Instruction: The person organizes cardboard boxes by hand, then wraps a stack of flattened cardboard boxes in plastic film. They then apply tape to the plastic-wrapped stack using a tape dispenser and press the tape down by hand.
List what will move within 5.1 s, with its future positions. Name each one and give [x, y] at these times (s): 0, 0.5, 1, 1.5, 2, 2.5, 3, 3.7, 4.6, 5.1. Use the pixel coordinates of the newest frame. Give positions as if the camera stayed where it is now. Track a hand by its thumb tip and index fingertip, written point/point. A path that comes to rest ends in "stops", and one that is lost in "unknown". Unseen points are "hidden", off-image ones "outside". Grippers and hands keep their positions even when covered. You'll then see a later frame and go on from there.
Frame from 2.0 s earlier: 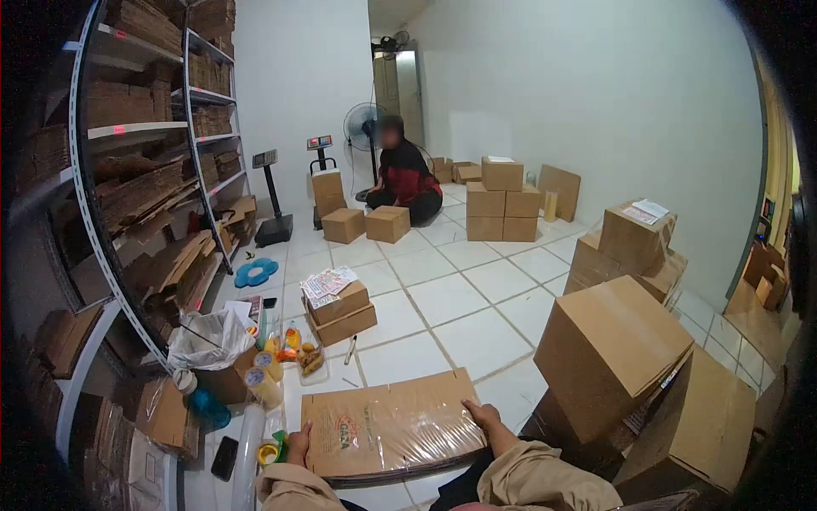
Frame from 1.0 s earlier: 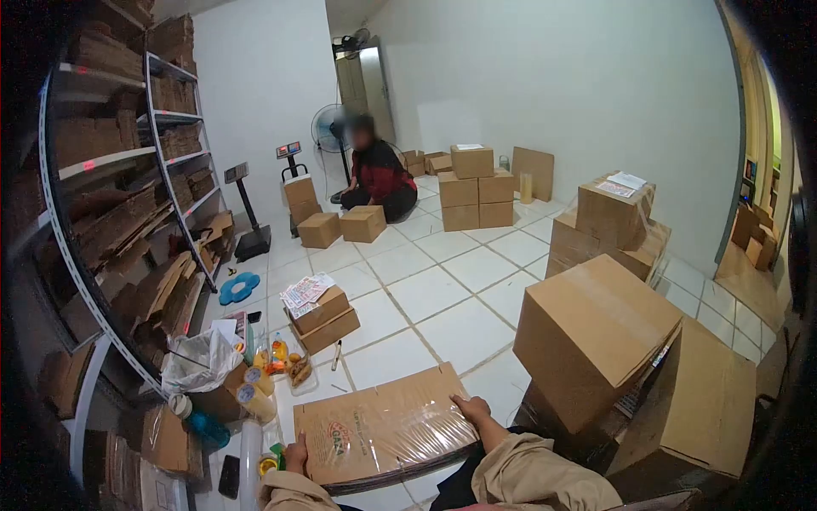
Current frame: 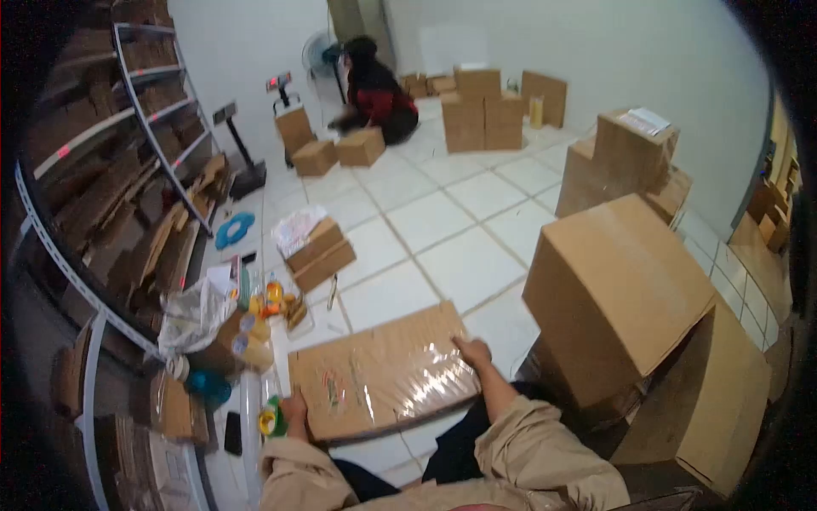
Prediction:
scrap of clear tape: hidden hidden hidden hidden hidden hidden hidden hidden [508, 370] [517, 416]
left hand: [296, 382]/[290, 395] [297, 382]/[295, 399] [297, 381]/[295, 399] [295, 381]/[294, 399] [294, 383]/[292, 400] [294, 384]/[291, 402] [296, 384]/[293, 402] [324, 371]/[315, 362] [353, 424]/[358, 420] [297, 409]/[294, 408]

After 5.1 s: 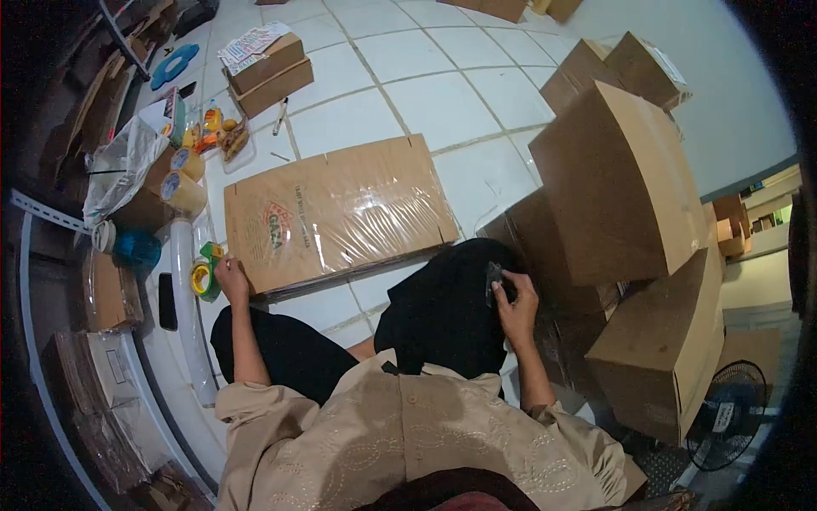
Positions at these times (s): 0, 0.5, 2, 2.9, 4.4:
scrap of clear tape: [494, 278] [431, 287] [108, 178] hidden hidden
left hand: [234, 258]/[230, 257] [264, 256]/[249, 241] [119, 178]/[107, 182] [237, 231]/[221, 234] [237, 225]/[229, 240]
right hand: [500, 284]/[509, 270] [447, 276]/[455, 263] [350, 233]/[351, 219] [362, 235]/[371, 201] [414, 177]/[422, 181]

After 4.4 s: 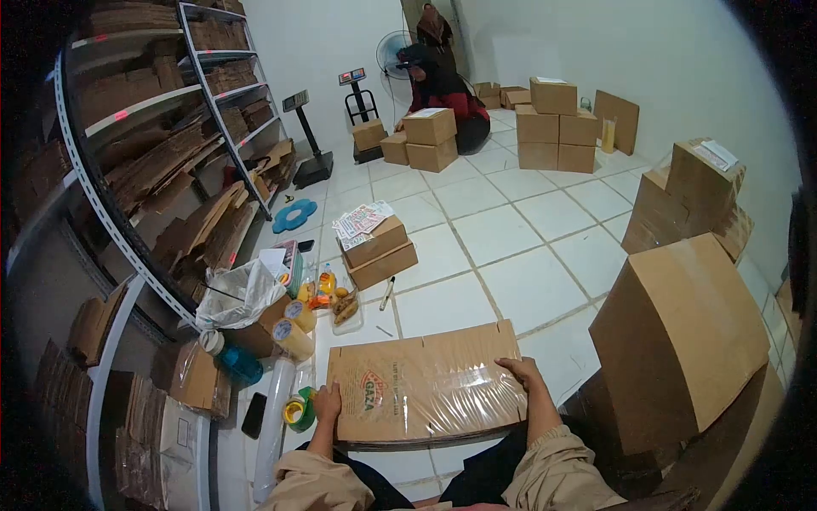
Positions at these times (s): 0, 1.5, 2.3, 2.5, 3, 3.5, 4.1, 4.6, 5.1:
right hand: [498, 361]/[507, 363] [513, 346]/[514, 360] [582, 480]/[508, 359] outside outside outside outside/[294, 500] outside [499, 363]/[517, 343]

